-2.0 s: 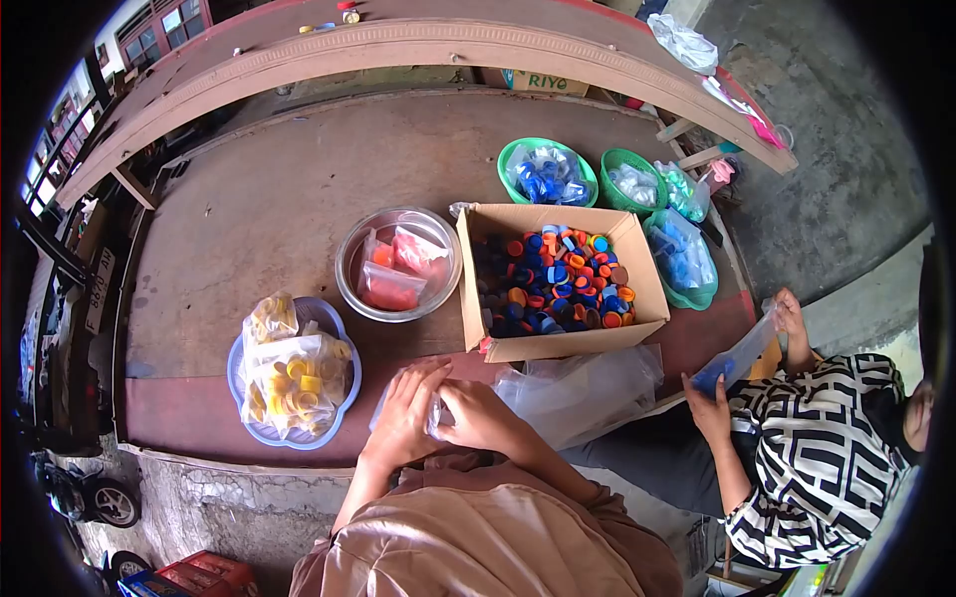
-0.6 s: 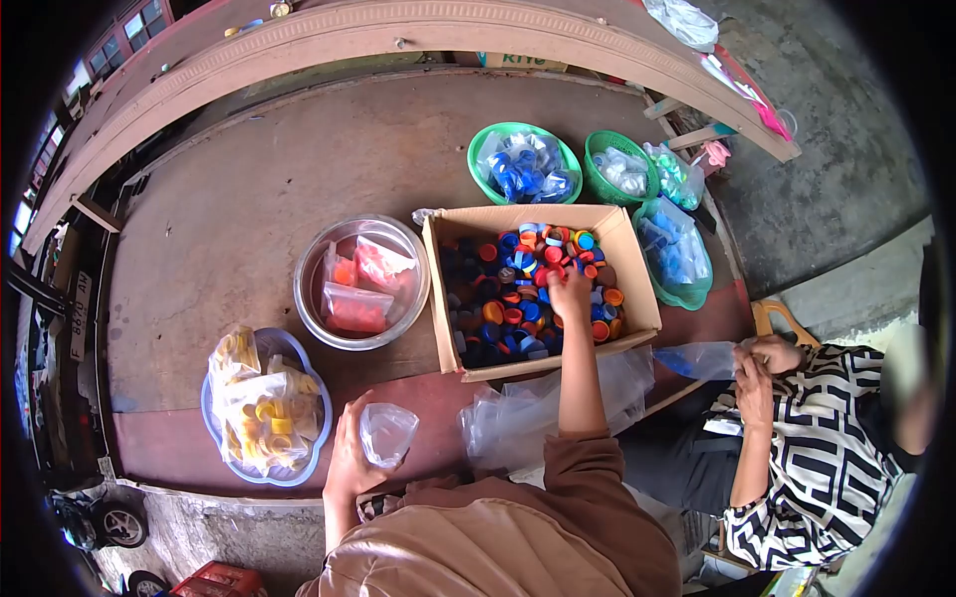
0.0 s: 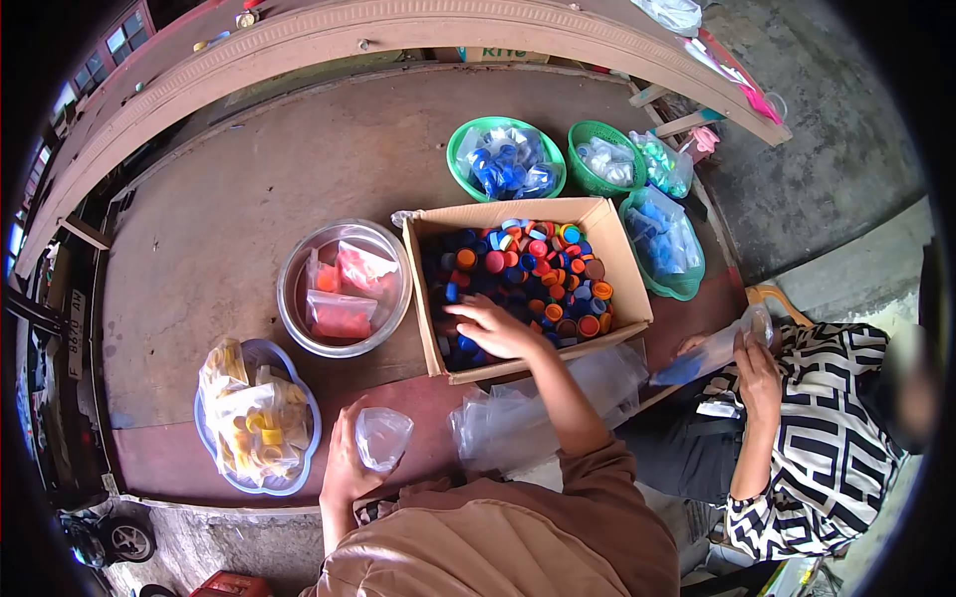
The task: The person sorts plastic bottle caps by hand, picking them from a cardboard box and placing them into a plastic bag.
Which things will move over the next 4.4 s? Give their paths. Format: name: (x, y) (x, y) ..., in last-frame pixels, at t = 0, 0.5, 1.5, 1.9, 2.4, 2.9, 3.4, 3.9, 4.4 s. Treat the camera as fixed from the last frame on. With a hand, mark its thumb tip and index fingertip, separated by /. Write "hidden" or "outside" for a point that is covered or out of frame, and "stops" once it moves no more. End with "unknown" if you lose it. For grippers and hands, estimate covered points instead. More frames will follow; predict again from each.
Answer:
left hand: (397, 458)/(363, 400) (393, 459)/(356, 402) (391, 459)/(356, 403) (382, 460)/(344, 404) (377, 460)/(341, 404) (377, 464)/(340, 407) (386, 458)/(348, 403) (399, 460)/(358, 405) (402, 452)/(357, 397)
right hand: (460, 324)/(448, 306) (527, 250)/(534, 259) (507, 271)/(515, 269) (522, 261)/(531, 253) (506, 275)/(504, 270) (500, 281)/(497, 277) (489, 299)/(496, 294) (481, 299)/(485, 296) (476, 322)/(478, 321)

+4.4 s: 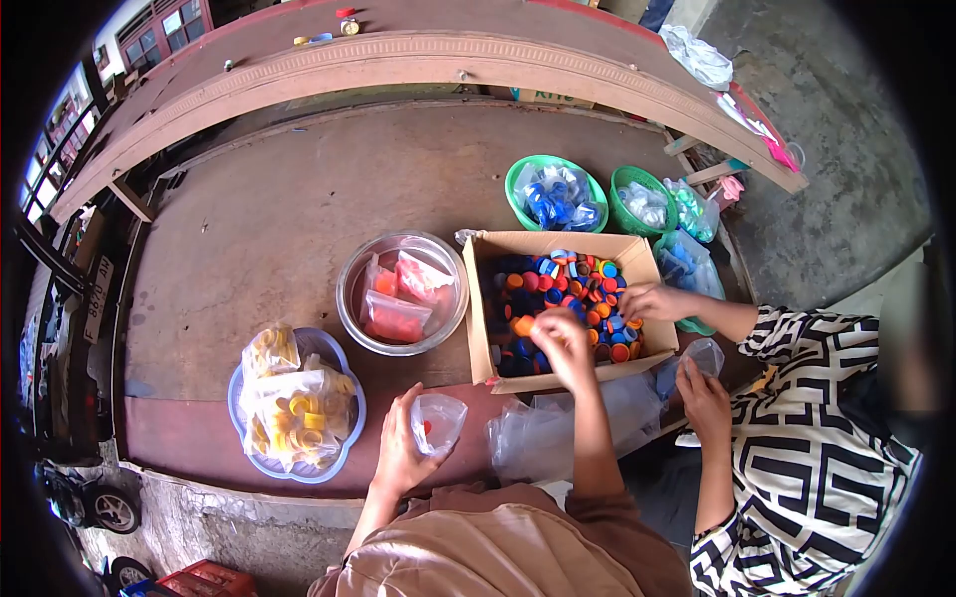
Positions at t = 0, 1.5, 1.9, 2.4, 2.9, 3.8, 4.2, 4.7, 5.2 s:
red-orange bottle cap: hidden hidden hidden (542, 318) (438, 424) (427, 426) (420, 426) (425, 430) (426, 431)
right hand: (533, 331)/(534, 330) (545, 319)/(558, 320) (548, 301)/(564, 302) (534, 328)/(540, 313) (531, 346)/(531, 333) (606, 323)/(605, 315) (592, 320)/(597, 317) (584, 317)/(597, 317) (571, 309)/(581, 309)

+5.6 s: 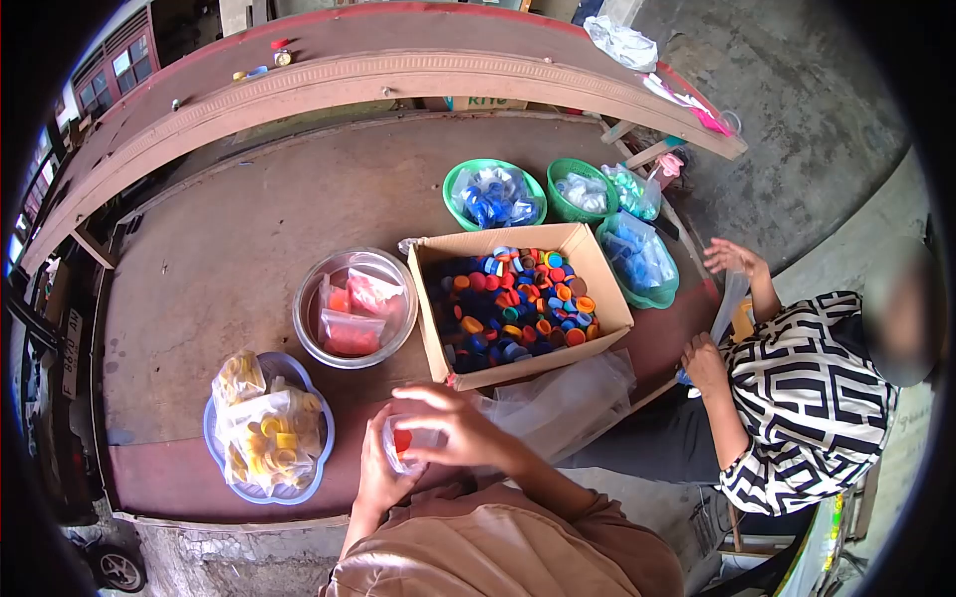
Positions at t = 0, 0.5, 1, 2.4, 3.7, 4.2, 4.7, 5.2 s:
clear plastic bag: (403, 446) (402, 444) (406, 417) (387, 469) (403, 430) (421, 432) (416, 434) (431, 426)
red-orange bottle cap: (402, 439) (411, 441) (413, 413) hidden hidden hidden hidden hidden
left hand: (426, 461)/(389, 409) (420, 461)/(380, 411) (421, 435)/(374, 379) (397, 492)/(330, 429) (433, 435)/(373, 402) (449, 444)/(394, 403) (443, 444)/(389, 406) (452, 443)/(406, 399)
right hand: (412, 448)/(405, 425) (569, 315)/(566, 313) (512, 312)/(513, 309) (457, 464)/(461, 447) (508, 303)/(514, 299) (540, 303)/(540, 300) (505, 309)/(506, 303) (484, 345)/(483, 335)

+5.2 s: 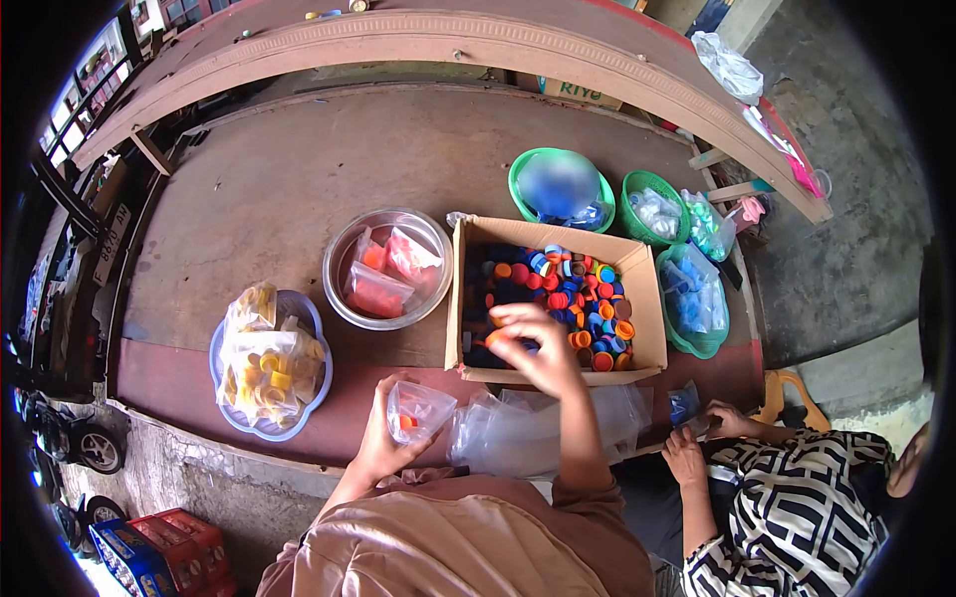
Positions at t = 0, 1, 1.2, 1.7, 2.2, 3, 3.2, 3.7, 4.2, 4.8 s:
clear plastic bag: (418, 412) (417, 406) (419, 392) (376, 358) (377, 367) (378, 375) (379, 374) (378, 372) (372, 398) (403, 399)
orange bottle cap: (494, 339) (409, 414) hidden hidden hidden hidden hidden hidden hidden hidden
orange bottle cap: hidden (550, 284) (470, 344) hidden hidden hidden hidden hidden hidden hidden
left hand: (434, 435)/(401, 377) (435, 431)/(403, 372) (434, 414)/(406, 353) (311, 334)/(327, 285) (309, 333)/(335, 310) (313, 341)/(333, 318) (315, 338)/(338, 318) (303, 346)/(325, 325) (396, 408)/(344, 356) (427, 417)/(388, 363)
right hand: (494, 349)/(497, 337) (539, 291)/(544, 278) (476, 355)/(481, 334) (509, 354)/(509, 317) (435, 408)/(440, 369) (449, 403)/(439, 377) (453, 397)/(433, 381) (441, 397)/(440, 371) (543, 323)/(540, 314) (538, 319)/(542, 300)

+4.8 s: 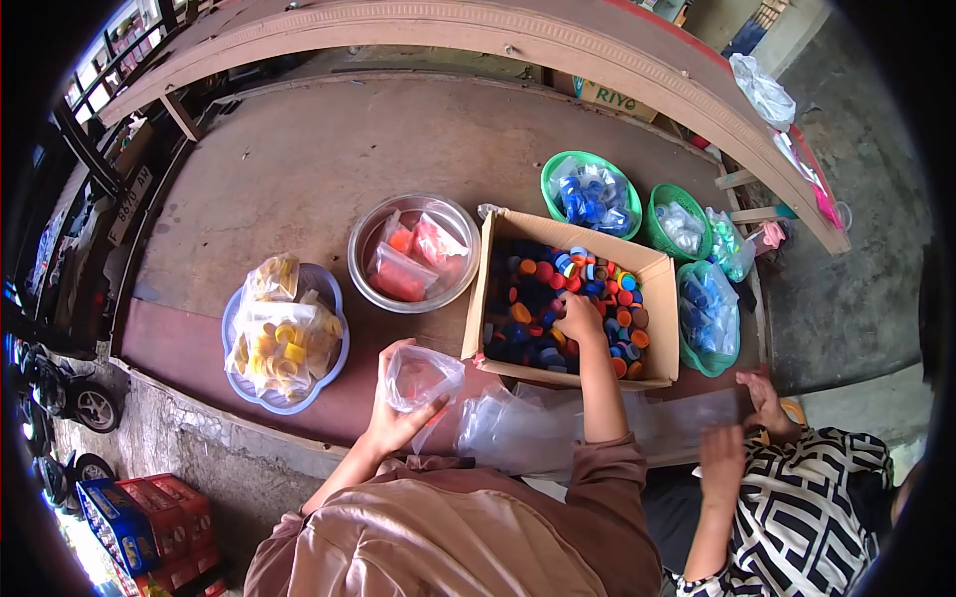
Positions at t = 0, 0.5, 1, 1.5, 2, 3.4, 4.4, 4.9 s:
clear plastic bag: (423, 382) (424, 387) (428, 387) (431, 390) (430, 394) (447, 394) stops
orange bottle cap: hidden hidden hidden hidden hidden (490, 370) (432, 401) hidden
left hand: (445, 402)/(411, 344) (445, 406)/(412, 350) (449, 406)/(418, 351) (452, 412)/(421, 354) (448, 415)/(421, 360) (455, 421)/(437, 360) stops
right hand: (558, 319)/(563, 300) (544, 317)/(547, 304) (549, 313)/(550, 308) (563, 291)/(554, 301) (554, 312)/(552, 301) (494, 361)/(494, 351) (534, 314)/(532, 311) (530, 316)/(524, 313)

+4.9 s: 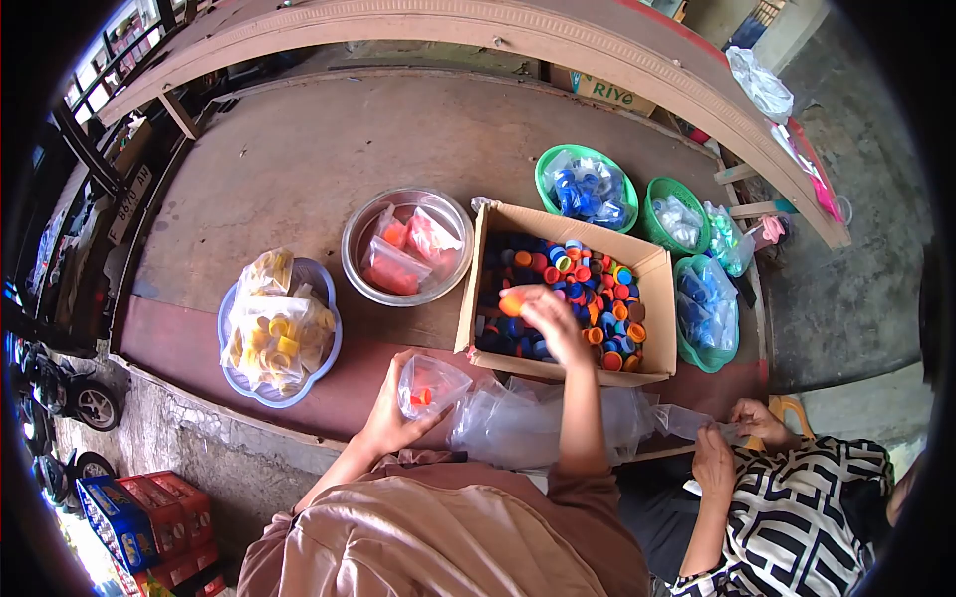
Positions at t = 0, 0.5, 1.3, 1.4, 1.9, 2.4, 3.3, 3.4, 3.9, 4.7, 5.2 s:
clear plastic bag: (430, 388) (432, 388) (431, 384) (431, 383) (431, 382) (433, 381) (437, 374) (438, 370) (432, 375) (433, 386) (432, 388)
orange bottle cap: (512, 304) (427, 395) (426, 390) (426, 388) (426, 389) (427, 388) hidden hidden hidden hidden hidden
blue cap with yellow-orange insert: hidden hidden hidden hidden hidden hidden (514, 297) (495, 318) (445, 350) (448, 350) (454, 348)
left hand: (444, 411)/(421, 354) (445, 412)/(422, 355) (443, 409)/(420, 352) (442, 407)/(420, 352) (443, 406)/(422, 352) (443, 408)/(422, 352) (447, 401)/(427, 339) (447, 396)/(426, 330) (453, 399)/(426, 330) (451, 403)/(432, 344) (449, 404)/(435, 343)
right hand: (521, 308)/(515, 305) (547, 291)/(543, 282) (556, 281)/(572, 260) (564, 277)/(583, 255) (539, 292)/(546, 274) (537, 288)/(550, 262) (505, 307)/(521, 296) (483, 336)/(504, 318) (441, 366)/(440, 337) (447, 371)/(449, 336) (452, 370)/(452, 332)

